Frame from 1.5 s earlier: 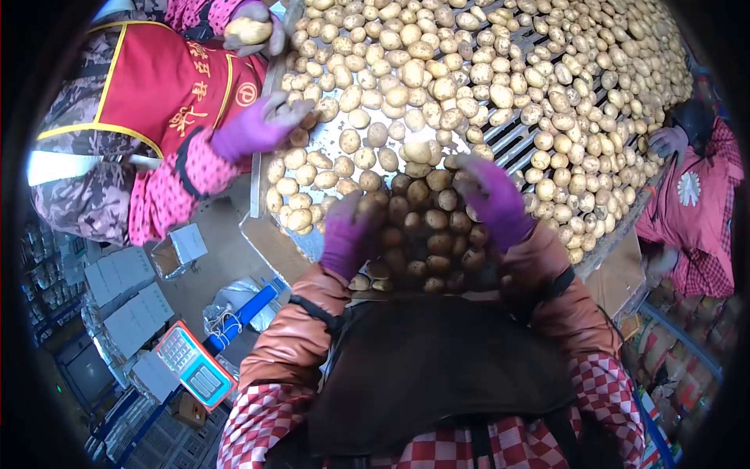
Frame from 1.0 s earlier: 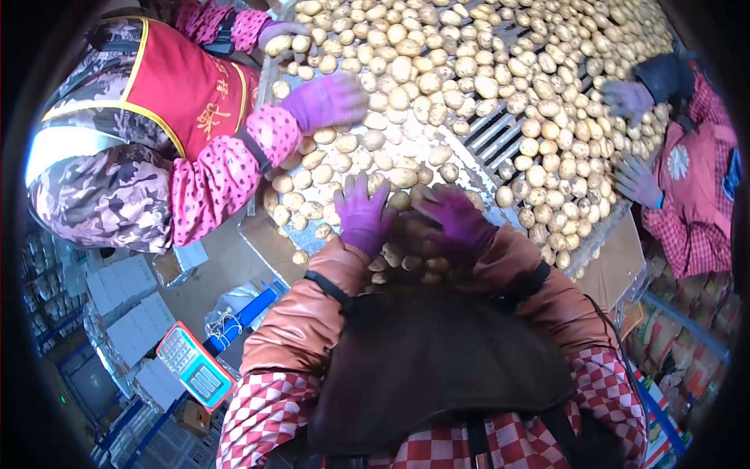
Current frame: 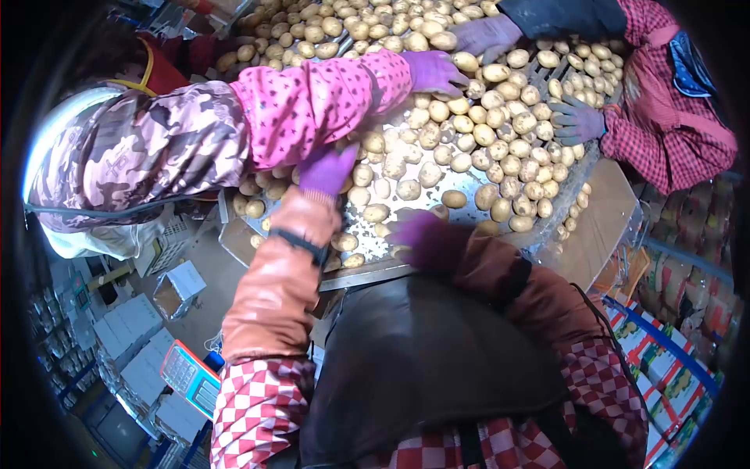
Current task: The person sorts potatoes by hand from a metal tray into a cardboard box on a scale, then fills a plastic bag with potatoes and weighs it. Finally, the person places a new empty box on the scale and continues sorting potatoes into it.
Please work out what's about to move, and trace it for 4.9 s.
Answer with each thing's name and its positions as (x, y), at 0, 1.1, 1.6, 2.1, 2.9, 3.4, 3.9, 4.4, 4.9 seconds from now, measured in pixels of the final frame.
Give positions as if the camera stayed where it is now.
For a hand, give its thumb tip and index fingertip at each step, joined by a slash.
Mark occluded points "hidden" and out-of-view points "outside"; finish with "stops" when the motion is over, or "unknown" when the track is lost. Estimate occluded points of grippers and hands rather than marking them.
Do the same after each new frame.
oval yellow potato: hidden hidden hidden hidden hidden hidden hidden (304, 260) (314, 279)
left hand: (353, 143)/(338, 127) (324, 227)/(320, 216) (364, 139)/(352, 133) (263, 285)/(267, 275) (315, 287)/(305, 277) (329, 242)/(328, 227) (275, 241)/(270, 236) (304, 266)/(296, 260) (309, 293)/(300, 265)
right hand: (404, 252)/(391, 231) (384, 237)/(375, 216) (428, 198)/(422, 178) (404, 155)/(394, 139) (389, 143)/(387, 147) (509, 250)/(509, 244) (456, 207)/(450, 189) (395, 219)/(383, 203) (313, 276)/(312, 262)

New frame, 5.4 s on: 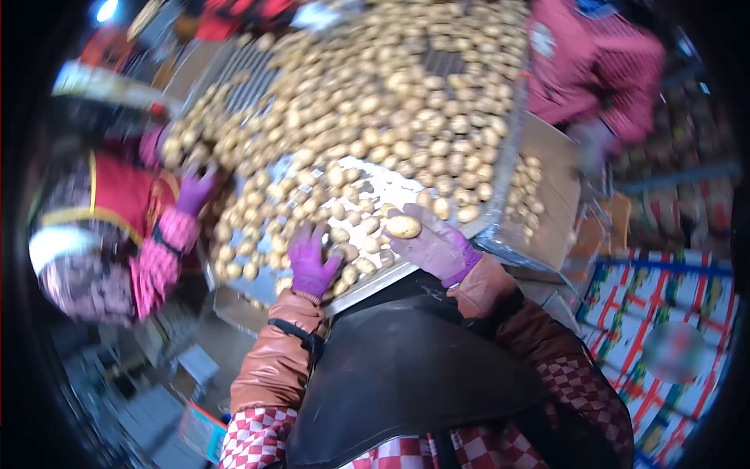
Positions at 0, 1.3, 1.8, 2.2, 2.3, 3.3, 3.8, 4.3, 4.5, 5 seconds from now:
round speckled potato: hidden hidden hidden hidden hidden (369, 203) (428, 201) (571, 229) hidden hidden
left hand: (339, 254)/(323, 227) (301, 276)/(282, 259) (282, 228)/(267, 214) (287, 236)/(273, 223) (268, 246)/(258, 239) (326, 233)/(321, 220) (349, 185)/(339, 156) (365, 220)/(367, 206) (364, 219)/(365, 205) (296, 282)/(281, 267)
right hand: (419, 223)/(402, 209) (383, 210)/(390, 187) (350, 263)/(335, 237) (328, 169)/(324, 155) (328, 145)/(325, 127) (368, 190)/(354, 192) (451, 176)/(418, 179) (553, 232)/(557, 229) (585, 214)/(589, 213) (426, 198)/(417, 203)

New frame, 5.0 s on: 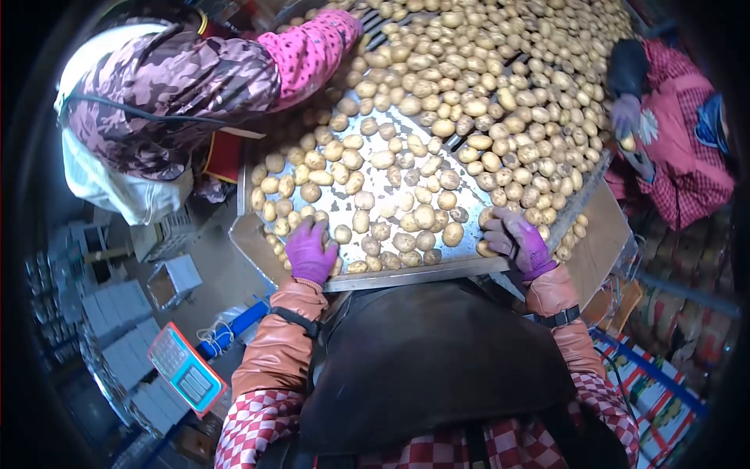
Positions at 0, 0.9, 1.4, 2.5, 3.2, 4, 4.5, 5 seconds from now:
pale yellow potato: hidden hidden hidden hidden hidden hidden (347, 187) (344, 263)
left hand: (340, 244)/(331, 223) (336, 132)/(322, 114) (295, 162)/(286, 155) (359, 253)/(348, 227) (357, 163)/(346, 141) (325, 248)/(317, 233) (359, 207)/(356, 197) (347, 276)/(353, 253)
right hand: (505, 222)/(491, 220) (407, 236)/(394, 211) (463, 201)/(458, 182) (402, 156)/(413, 128) (458, 215)/(457, 197) (416, 228)/(434, 204) (395, 223)/(395, 204) (337, 247)/(344, 258)

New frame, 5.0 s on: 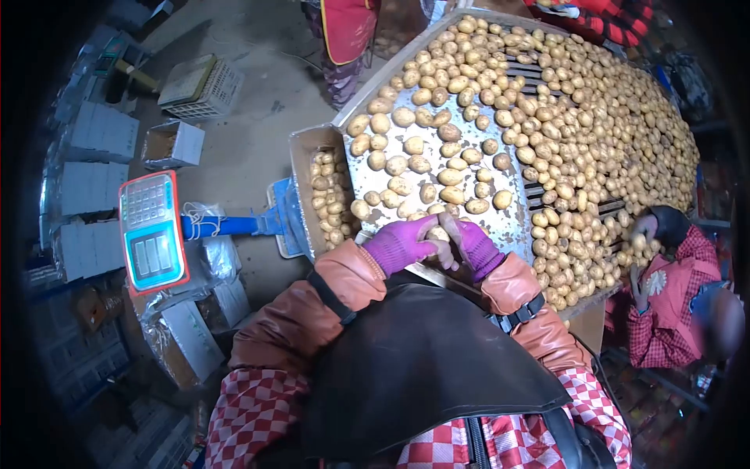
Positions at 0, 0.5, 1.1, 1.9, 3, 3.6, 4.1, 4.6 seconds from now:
pale yellow potato: (437, 236) (457, 247) (433, 258) hidden hidden hidden hidden hidden
small yellow potato: hidden hidden hidden hidden (361, 213) (489, 305) (573, 425) hidden
left hand: (441, 248)/(454, 232) (461, 252)/(463, 239) (435, 267)/(438, 271) (324, 197)/(320, 185) (367, 227)/(369, 203) (449, 267)/(469, 245) (452, 259)/(472, 236) (479, 192)/(497, 163)
right hand: (443, 219)/(431, 232) (462, 230)/(451, 245) (444, 244)/(439, 247) (456, 354)/(465, 346) (432, 271)/(421, 261) (506, 306)/(496, 291) (557, 411)/(558, 412) (547, 305)/(534, 292)

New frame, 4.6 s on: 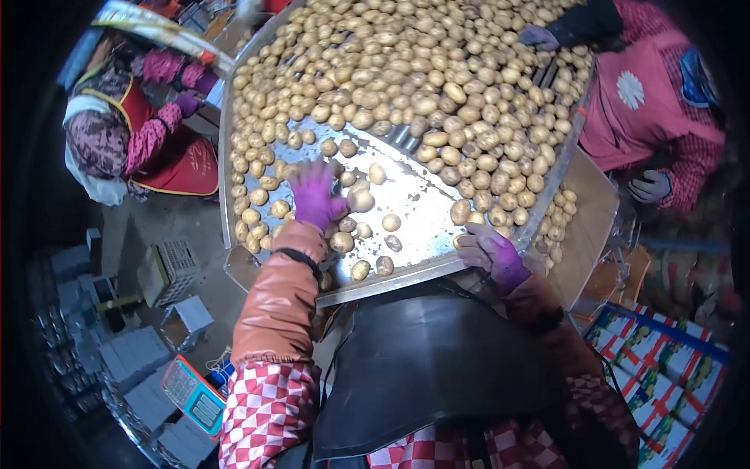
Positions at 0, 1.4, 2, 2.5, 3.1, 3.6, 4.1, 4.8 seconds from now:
left hand: (344, 196)/(331, 163) (345, 213)/(331, 187) (314, 248)/(301, 233) (328, 191)/(320, 164) (348, 245)/(343, 218) (301, 261)/(298, 243) (341, 261)/(331, 237) (312, 212)/(295, 187)
right hand: (487, 230)/(472, 226) (385, 119)/(394, 95) (404, 186)/(400, 169) (389, 231)/(382, 214) (405, 226)/(404, 207) (382, 189)/(388, 161) (385, 213)/(384, 198) (432, 130)/(442, 111)

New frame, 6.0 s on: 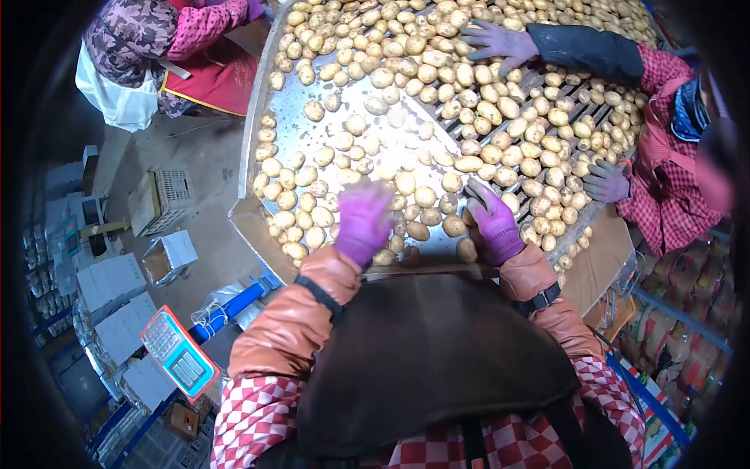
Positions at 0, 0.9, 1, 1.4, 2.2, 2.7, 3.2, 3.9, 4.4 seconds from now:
open cardboard box of potatoes: (262, 237) (262, 237) (262, 237) (262, 237) (262, 237) (262, 237) (262, 237) (270, 275) (283, 253)
left hand: (384, 217)/(386, 195) (350, 238)/(344, 215) (339, 239)/(330, 216) (378, 153)/(363, 129) (355, 266)/(328, 247) (363, 264)/(349, 235) (287, 270)/(281, 259) (296, 314)/(287, 307) (297, 274)/(288, 277)
right hand: (468, 209)/(467, 184) (432, 154)/(442, 134) (438, 161)/(453, 133) (395, 229)/(391, 202) (368, 239)/(360, 210) (425, 233)/(432, 207) (311, 290)/(299, 266) (346, 255)/(340, 234) (363, 291)/(373, 270)

